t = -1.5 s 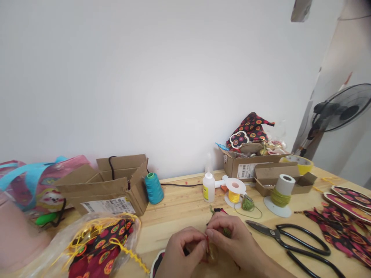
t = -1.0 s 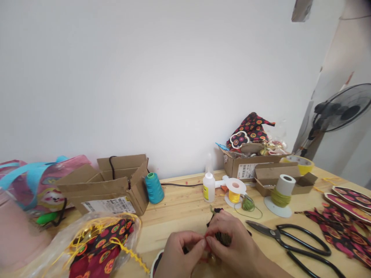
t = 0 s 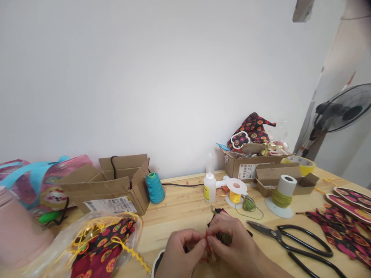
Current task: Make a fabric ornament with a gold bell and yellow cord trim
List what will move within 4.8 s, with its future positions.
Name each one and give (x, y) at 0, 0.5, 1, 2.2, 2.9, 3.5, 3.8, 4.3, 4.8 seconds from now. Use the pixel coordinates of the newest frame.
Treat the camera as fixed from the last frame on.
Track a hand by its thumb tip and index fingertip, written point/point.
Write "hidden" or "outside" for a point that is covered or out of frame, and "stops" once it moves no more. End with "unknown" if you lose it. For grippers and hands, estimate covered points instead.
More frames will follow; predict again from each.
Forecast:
gold bell: (212, 257) (213, 255) (212, 253) (207, 250) (201, 248) (201, 246) (203, 248) (205, 250) (208, 252)
olive green tassel: (225, 239) (225, 238) (227, 237) (225, 237) (214, 214) (225, 240) (216, 213) (205, 226) (189, 244)
left hand: (208, 239)/(210, 249) (208, 238)/(211, 248) (204, 236)/(206, 244) (208, 234)/(203, 233) (201, 228)/(196, 232) (193, 224)/(191, 227) (205, 206)/(204, 212) (212, 208)/(211, 212) (192, 222)/(190, 221)
right hand: (212, 238)/(207, 245) (211, 237)/(207, 243) (214, 235)/(212, 242) (207, 234)/(207, 240) (208, 248)/(208, 254) (214, 236)/(212, 242) (210, 245)/(206, 250) (209, 245)/(207, 249) (208, 238)/(206, 243)

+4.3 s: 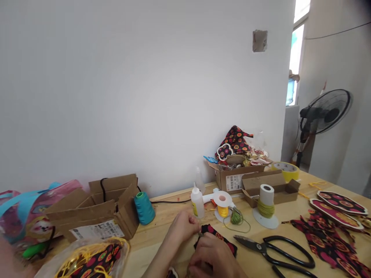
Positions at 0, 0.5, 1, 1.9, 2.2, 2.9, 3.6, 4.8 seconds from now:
gold bell: (188, 273) (190, 275) (190, 274) outside outside outside outside outside
patterned fabric ornament with yellow cord: (172, 274) (172, 274) (172, 274) (172, 274) (172, 274) (172, 274) outside outside
olive green tassel: (188, 246) (169, 267) outside (174, 277) (174, 275) hidden hidden (182, 265)
left hand: (199, 226)/(198, 230) (173, 243)/(173, 242) (182, 256)/(180, 255) (182, 256)/(188, 257) (191, 275)/(190, 275) outside (190, 257)/(190, 263) (182, 248)/(184, 235)
right hand: (193, 267)/(191, 272) (192, 259)/(190, 265) (194, 247)/(197, 254) (195, 243)/(195, 250) (191, 244)/(194, 250) (193, 245)/(194, 252) (189, 257)/(189, 258) (190, 253)/(198, 246)

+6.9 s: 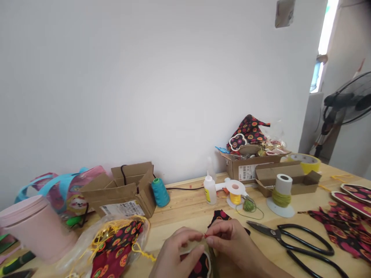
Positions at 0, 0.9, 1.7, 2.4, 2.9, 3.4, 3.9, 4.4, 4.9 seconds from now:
patterned fabric ornament with yellow cord: (200, 264) (195, 258) (192, 262) (189, 263) (193, 262) (191, 263) (191, 262) (186, 260) (186, 263)
olive green tassel: (212, 261) (206, 253) (205, 255) (203, 258) (205, 257) (204, 260) (204, 259) (204, 256) (203, 259)
right hand: (205, 240)/(203, 240) (205, 231)/(204, 233) (199, 219)/(201, 229) (198, 235)/(194, 230) (197, 236)/(196, 226) (197, 226)/(202, 230) (200, 222)/(201, 229) (208, 208)/(212, 217) (203, 220)/(206, 227)

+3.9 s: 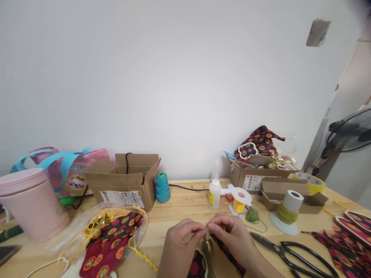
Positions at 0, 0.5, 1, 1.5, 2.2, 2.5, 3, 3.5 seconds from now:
gold bell: (208, 245) (204, 235) (205, 238) (211, 245) (206, 246) (205, 246) (204, 244) (206, 239)
patterned fabric ornament with yellow cord: (197, 265) (191, 261) (193, 265) (196, 264) (193, 266) (196, 266) (196, 267) (191, 264)
left hand: (203, 229)/(206, 233) (197, 230)/(199, 238) (203, 224)/(204, 230) (213, 232)/(211, 236) (209, 235)/(204, 234) (201, 229)/(204, 230) (203, 229)/(205, 231) (198, 227)/(200, 229)
right hand: (208, 224)/(207, 232) (216, 211)/(218, 221) (212, 222)/(213, 231) (216, 218)/(212, 227) (209, 230)/(207, 232) (203, 236)/(201, 224) (205, 229)/(204, 233) (223, 225)/(221, 229)

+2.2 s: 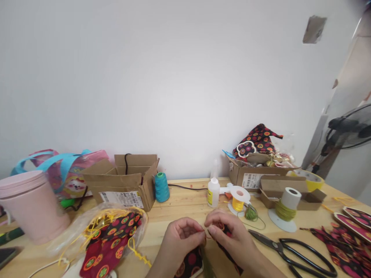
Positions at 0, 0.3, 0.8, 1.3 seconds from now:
left hand: (207, 233)/(202, 232) (199, 227)/(202, 229) (201, 228)/(204, 230) (196, 226)/(198, 228)
right hand: (207, 229)/(205, 231) (201, 234)/(199, 223) (203, 228)/(203, 232) (221, 223)/(219, 228)

